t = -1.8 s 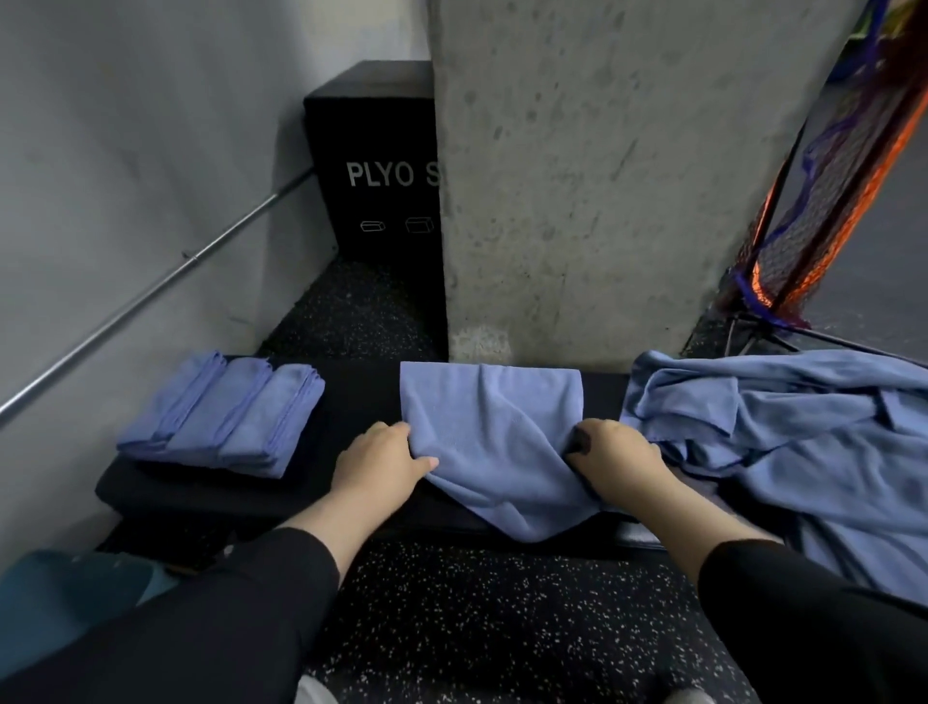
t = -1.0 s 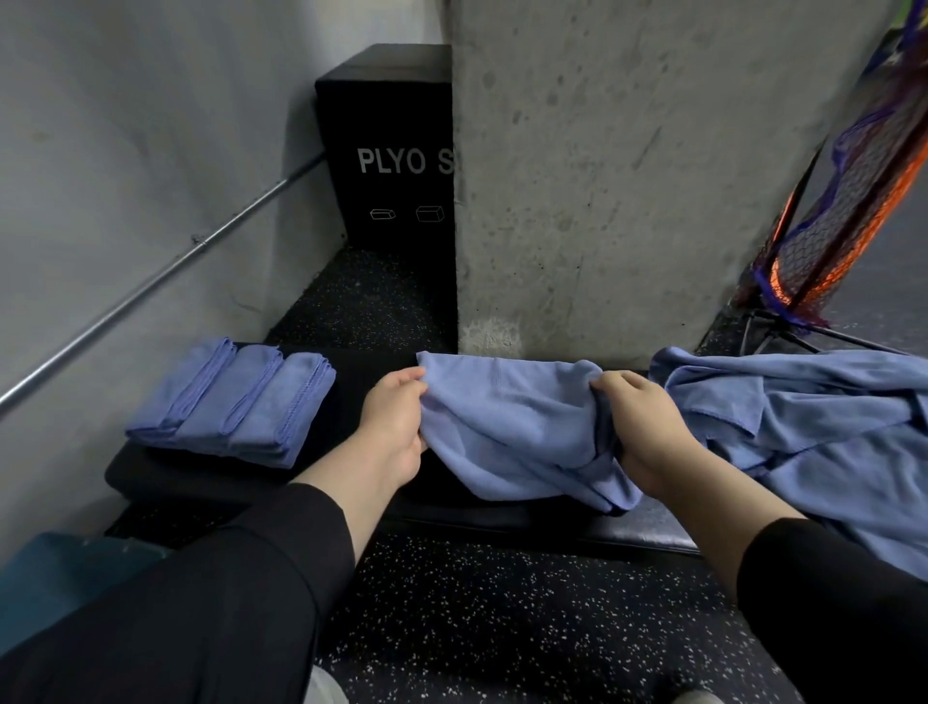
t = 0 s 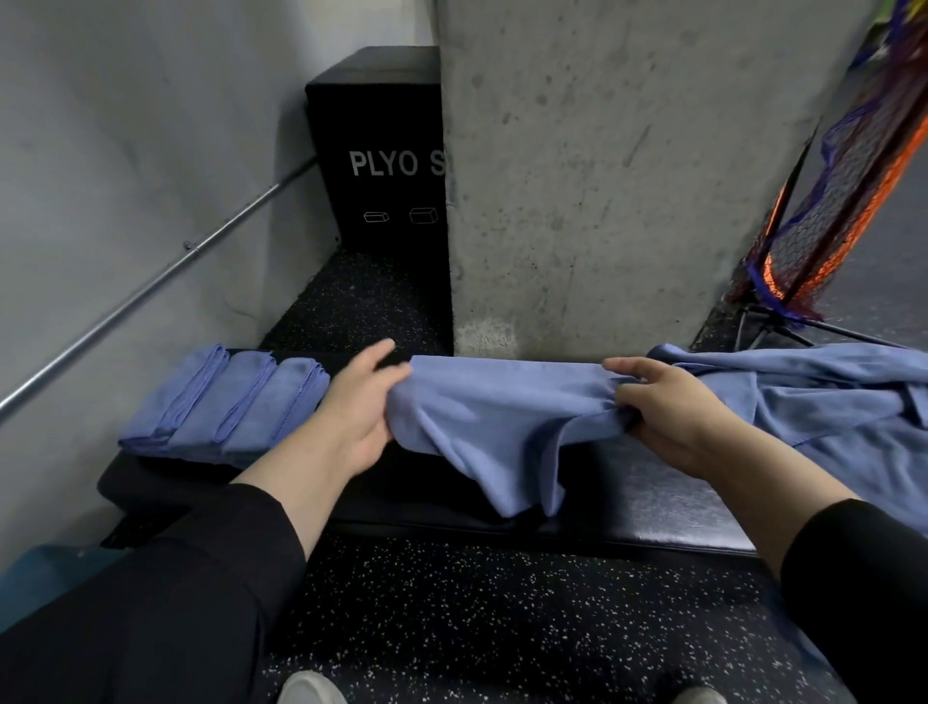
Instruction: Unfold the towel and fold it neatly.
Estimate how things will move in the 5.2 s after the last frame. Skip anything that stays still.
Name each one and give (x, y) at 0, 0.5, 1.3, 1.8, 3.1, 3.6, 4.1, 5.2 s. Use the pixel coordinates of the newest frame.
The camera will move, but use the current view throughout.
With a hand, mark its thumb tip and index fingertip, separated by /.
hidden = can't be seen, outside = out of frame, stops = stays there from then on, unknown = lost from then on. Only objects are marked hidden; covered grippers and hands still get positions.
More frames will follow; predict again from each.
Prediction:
blue microfiber towel: (510, 418) (512, 440) (493, 431) (495, 432) (522, 480) (516, 446) (521, 477) (517, 460)
left hand: (409, 367)/(397, 339) (398, 402)/(411, 382) (394, 432)/(401, 406) (462, 528)/(449, 497) (407, 485)/(397, 493) (429, 394)/(424, 412) (426, 438)/(408, 458) (433, 391)/(423, 414)
right hand: (618, 400)/(601, 368) (636, 399)/(618, 387) (563, 529)/(571, 500) (576, 489)/(586, 492) (626, 489)/(638, 517) (589, 396)/(606, 426) (592, 441)/(603, 465) (578, 401)/(597, 430)

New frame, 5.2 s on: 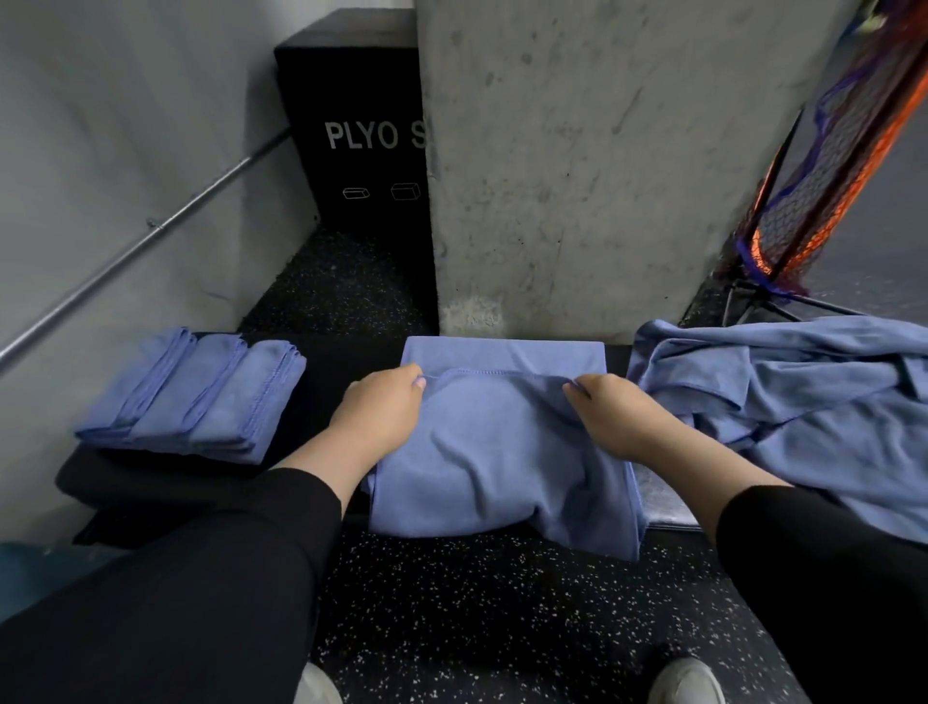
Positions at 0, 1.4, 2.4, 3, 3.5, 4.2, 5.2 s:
blue microfiber towel: (505, 443) (488, 475) (490, 468) (491, 467) (490, 466) (533, 526) (487, 431)
left hand: (416, 372)/(405, 396) (401, 390)/(385, 414) (386, 363)/(381, 365) (391, 390)/(390, 389) (359, 357)/(347, 367) (125, 213)/(82, 267) (389, 292)/(385, 278)
right hand: (567, 380)/(586, 409) (557, 395)/(577, 424) (566, 360)/(586, 372) (566, 383)/(574, 376) (612, 355)/(618, 344) outside (565, 293)/(574, 283)

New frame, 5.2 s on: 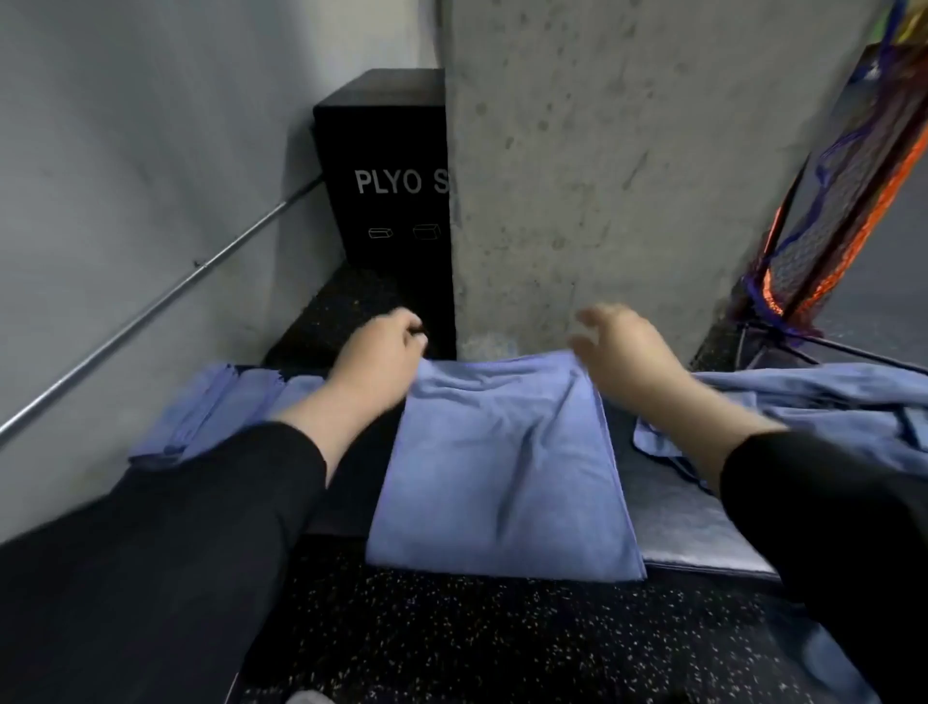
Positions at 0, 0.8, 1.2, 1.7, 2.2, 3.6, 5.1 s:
blue microfiber towel: (505, 467) (507, 462) (501, 461) (499, 456) (515, 514) (496, 460) (490, 485)
left hand: (416, 337)/(413, 323) (460, 454)/(456, 415) (444, 524)/(448, 487) (407, 519)/(425, 487) (392, 494)/(373, 517) (429, 459)/(429, 445) (429, 473)/(430, 473)
right hand: (578, 340)/(586, 330) (564, 454)/(571, 445) (553, 540)/(565, 520) (601, 524)/(590, 516) (624, 515)/(631, 541) (500, 455)/(515, 443) (544, 464)/(541, 481)

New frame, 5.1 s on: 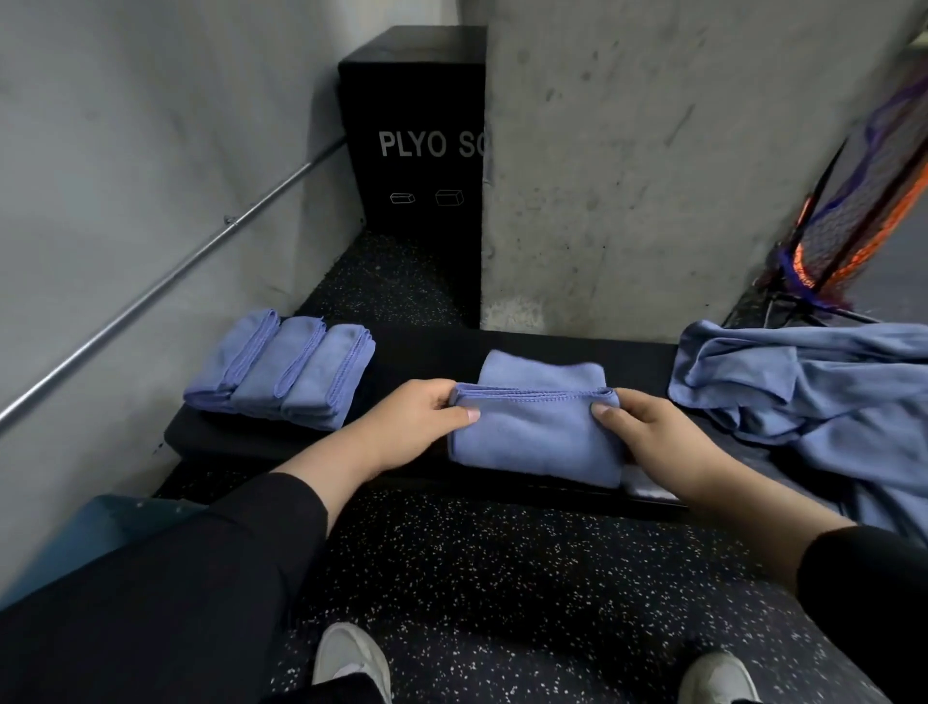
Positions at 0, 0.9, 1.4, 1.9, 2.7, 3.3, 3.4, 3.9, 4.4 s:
blue microfiber towel: (536, 424) (540, 443) (541, 431) (539, 413) (535, 409) (516, 380) (501, 384) (416, 379) (390, 380)
left hand: (479, 410)/(476, 413) (526, 413)/(533, 380) (513, 431)/(508, 386) (493, 443)/(499, 426) (508, 422)/(503, 379) (491, 387)/(472, 363) (479, 398)/(461, 374) (388, 401)/(375, 419) (383, 426)/(383, 412)
right hand: (591, 404)/(585, 422) (562, 410)/(556, 399) (573, 491)/(565, 441) (582, 436)/(586, 435) (575, 421)/(569, 391) (559, 327)/(554, 344) (544, 319)/(529, 343) (439, 334)/(443, 340) (406, 340)/(425, 326)

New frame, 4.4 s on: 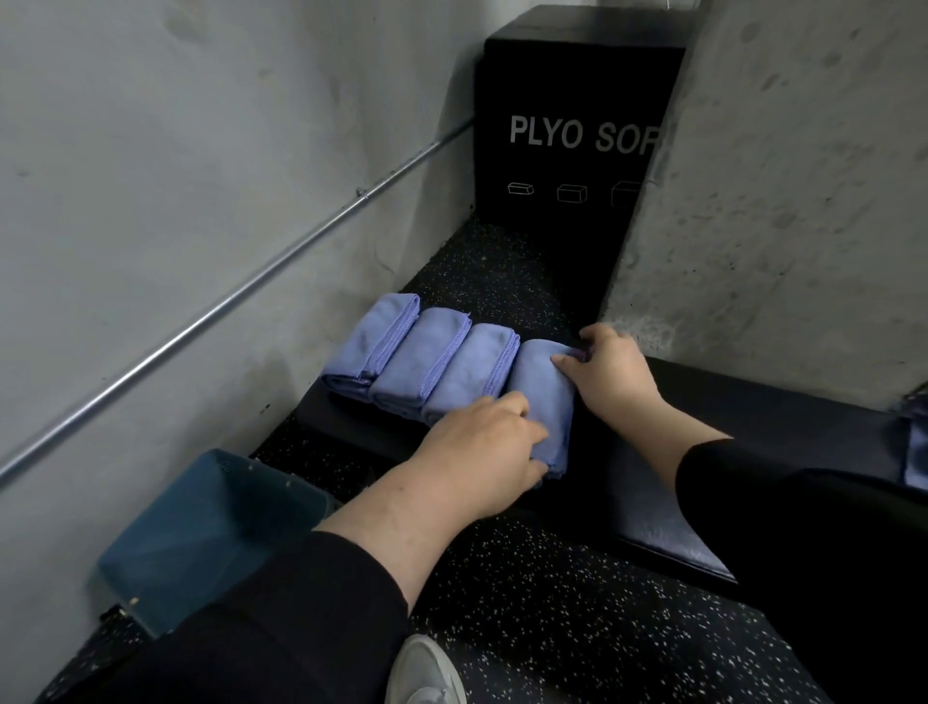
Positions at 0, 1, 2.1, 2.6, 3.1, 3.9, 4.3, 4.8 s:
blue microfiber towel: (916, 450) (916, 450) (881, 462) (886, 426) (701, 426) (672, 498) (658, 497) (679, 482)
left hand: (545, 459)/(538, 439) (719, 387)/(715, 370) outside outside (829, 346)/(790, 394) (808, 475)/(798, 407) (745, 457)/(709, 455) (897, 471)/(869, 399)
right hand: (560, 355)/(580, 341) (847, 450)/(817, 432) outside outside outside (839, 506)/(811, 478) (886, 512)/(888, 503) (909, 425)/(913, 437)

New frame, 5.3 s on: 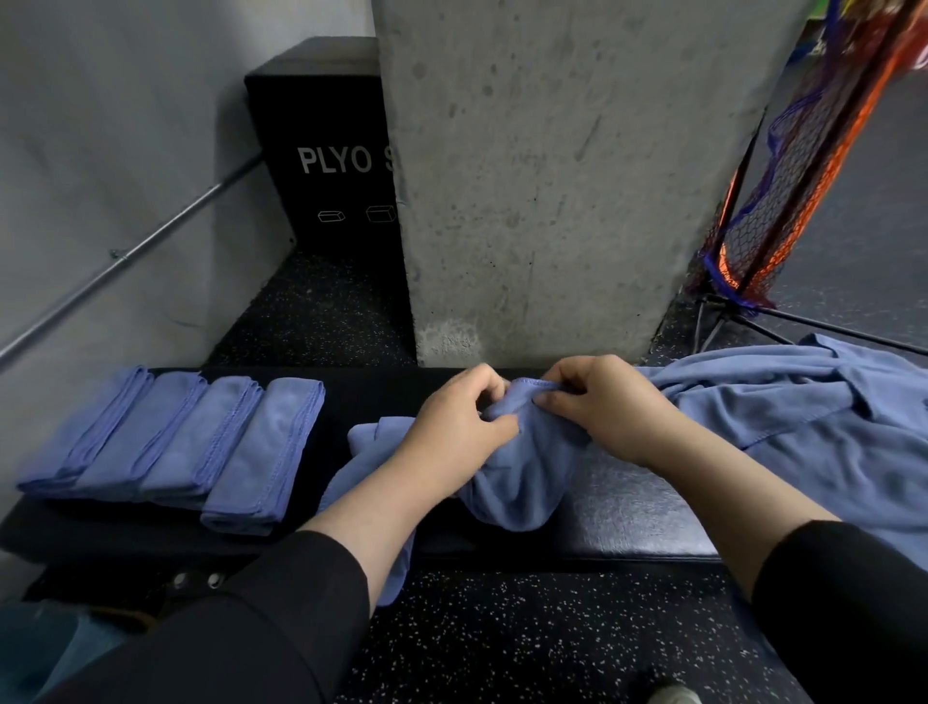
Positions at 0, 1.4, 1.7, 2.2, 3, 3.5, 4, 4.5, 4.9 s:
blue microfiber towel: (500, 457) (385, 454) hidden outside (483, 474) (485, 485) (497, 501) (482, 490) (481, 480)
left hand: (510, 418)/(495, 409) (242, 149)/(43, 215) unknown
right hand: (539, 394)/(544, 402) outside unknown

